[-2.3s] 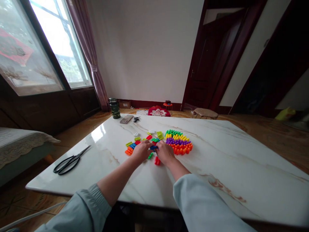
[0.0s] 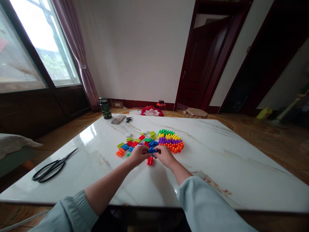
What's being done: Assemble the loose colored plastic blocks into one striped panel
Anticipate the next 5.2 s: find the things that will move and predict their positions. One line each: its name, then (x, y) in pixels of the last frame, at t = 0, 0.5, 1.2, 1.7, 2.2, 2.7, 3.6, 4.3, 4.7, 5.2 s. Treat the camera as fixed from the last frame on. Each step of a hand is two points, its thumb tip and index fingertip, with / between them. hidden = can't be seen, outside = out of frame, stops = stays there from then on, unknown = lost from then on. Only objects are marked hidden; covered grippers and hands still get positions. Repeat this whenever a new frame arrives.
blue plastic block: (153, 151) (162, 153) (160, 153) (160, 151) stops
blue plastic block: hidden hidden hidden hidden hidden hidden hidden (142, 146) (147, 149) (149, 149)
left hand: (152, 156)/(151, 154) (150, 154)/(150, 153) (147, 152)/(147, 151) (141, 152)/(144, 151) (151, 151)/(158, 142) (149, 152)/(155, 143) unknown
right hand: (153, 154)/(151, 152) (164, 155)/(163, 152) (160, 161)/(159, 155) (160, 160)/(159, 154) (151, 164)/(152, 162) (147, 169)/(149, 164) (145, 167)/(147, 162) (140, 151)/(144, 148) (145, 156)/(144, 150) (148, 155)/(146, 146)

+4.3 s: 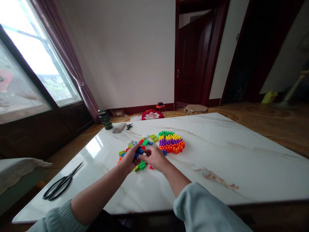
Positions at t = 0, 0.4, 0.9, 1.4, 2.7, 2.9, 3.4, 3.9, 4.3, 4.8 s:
blue plastic block: (140, 151) (146, 154) (148, 154) (148, 153) (170, 157) (173, 158) (172, 155) (168, 153) stops
blue plastic block: hidden hidden hidden hidden (147, 152) (147, 153) (148, 154) (148, 155) (150, 156) (154, 156)
left hand: (141, 142)/(140, 151) (150, 150)/(150, 156) (152, 151)/(152, 158) (153, 150)/(152, 157) (148, 153)/(147, 150) (148, 154)/(148, 152) (149, 155)/(149, 153) (151, 156)/(149, 153) (154, 157)/(151, 155) (156, 158)/(153, 158)
right hand: (138, 157)/(143, 153) (145, 162)/(144, 155) (147, 160)/(146, 151) (148, 159)/(146, 152) unknown

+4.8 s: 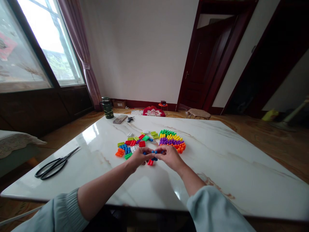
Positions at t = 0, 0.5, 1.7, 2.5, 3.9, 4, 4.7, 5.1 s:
blue plastic block: (155, 153) (182, 161) (175, 154) hidden hidden (174, 152) stops
blue plastic block: hidden (145, 159) (147, 159) (146, 156) (168, 143) (180, 148) (180, 153) (179, 152)
left hand: (158, 155)/(154, 154) (154, 150)/(153, 151) (155, 152)/(153, 153) (149, 141)/(152, 149) (157, 151)/(158, 151) (156, 150)/(156, 150) (156, 151)/(155, 153) (156, 155)/(155, 155)
right hand: (154, 155)/(154, 153) (184, 160)/(181, 158) (176, 159)/(177, 160) (166, 157)/(165, 156) (169, 147)/(169, 144) (182, 149)/(179, 147) (183, 155)/(183, 155) (180, 159)/(179, 157)

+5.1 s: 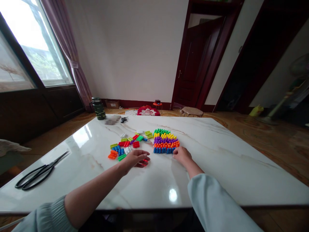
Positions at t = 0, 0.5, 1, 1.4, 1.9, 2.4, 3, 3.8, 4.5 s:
blue plastic block: hidden hidden hidden (121, 152) (125, 144) (144, 148) (184, 150) (180, 149) (178, 149)
left hand: (150, 155)/(149, 155) (135, 153)/(138, 151) (127, 153)/(131, 150) (118, 154)/(126, 150) (127, 149)/(130, 143) (146, 148)/(146, 148) (147, 149)/(145, 150) (140, 144)/(140, 145) (118, 155)/(127, 149)
right hand: (174, 157)/(173, 155) (171, 154)/(171, 155) (156, 156)/(156, 157) (154, 158)/(153, 158) (150, 157)/(148, 156) (145, 150)/(143, 146) (186, 150)/(183, 148) (178, 151)/(180, 146) (177, 141)/(179, 136)

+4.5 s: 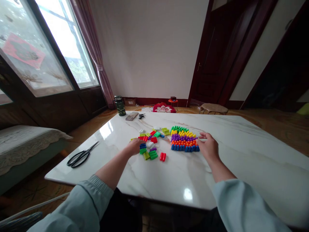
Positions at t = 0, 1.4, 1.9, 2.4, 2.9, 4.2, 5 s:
blue plastic block: (143, 146) (175, 150) stops
green plastic block: (157, 135) (157, 135) (157, 135) (157, 135) (157, 135) (157, 135) (166, 148)
left hand: (138, 149)/(146, 144) (162, 154)/(165, 150) (160, 157)/(164, 154) (160, 157)/(164, 155) (150, 146)/(153, 143) (155, 125)/(154, 124) (167, 135)/(169, 131)
right hand: (198, 139)/(200, 134) (180, 151)/(176, 148) (178, 155)/(176, 155) (172, 160)/(172, 161) (172, 160)/(171, 162) stops

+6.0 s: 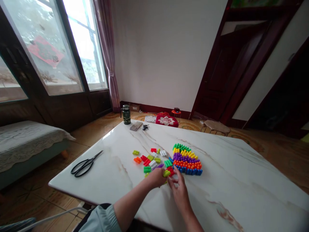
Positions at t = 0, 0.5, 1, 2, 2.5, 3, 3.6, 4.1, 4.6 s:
lime green plastic block: (167, 173) (176, 172) (172, 174) (186, 175) (184, 173) stops
lime green plastic block: hidden (164, 171) (167, 178) (167, 173) (168, 174) (169, 175) (172, 174) (184, 177) (191, 175)
left hand: (167, 179)/(166, 180) (170, 173)/(170, 172) (174, 175)/(174, 177) (167, 174)/(166, 167) (168, 176)/(168, 168) (168, 178)/(169, 169) (175, 176)/(172, 172) (178, 174)/(177, 182) (175, 175)/(174, 176)
right hand: (172, 178)/(173, 168) (176, 174)/(176, 174) (174, 177)/(174, 176) (186, 176)/(189, 174) (184, 173)/(187, 172) (184, 174)/(187, 175) (177, 179)/(179, 171) (189, 180)/(186, 177) (197, 178)/(198, 177)

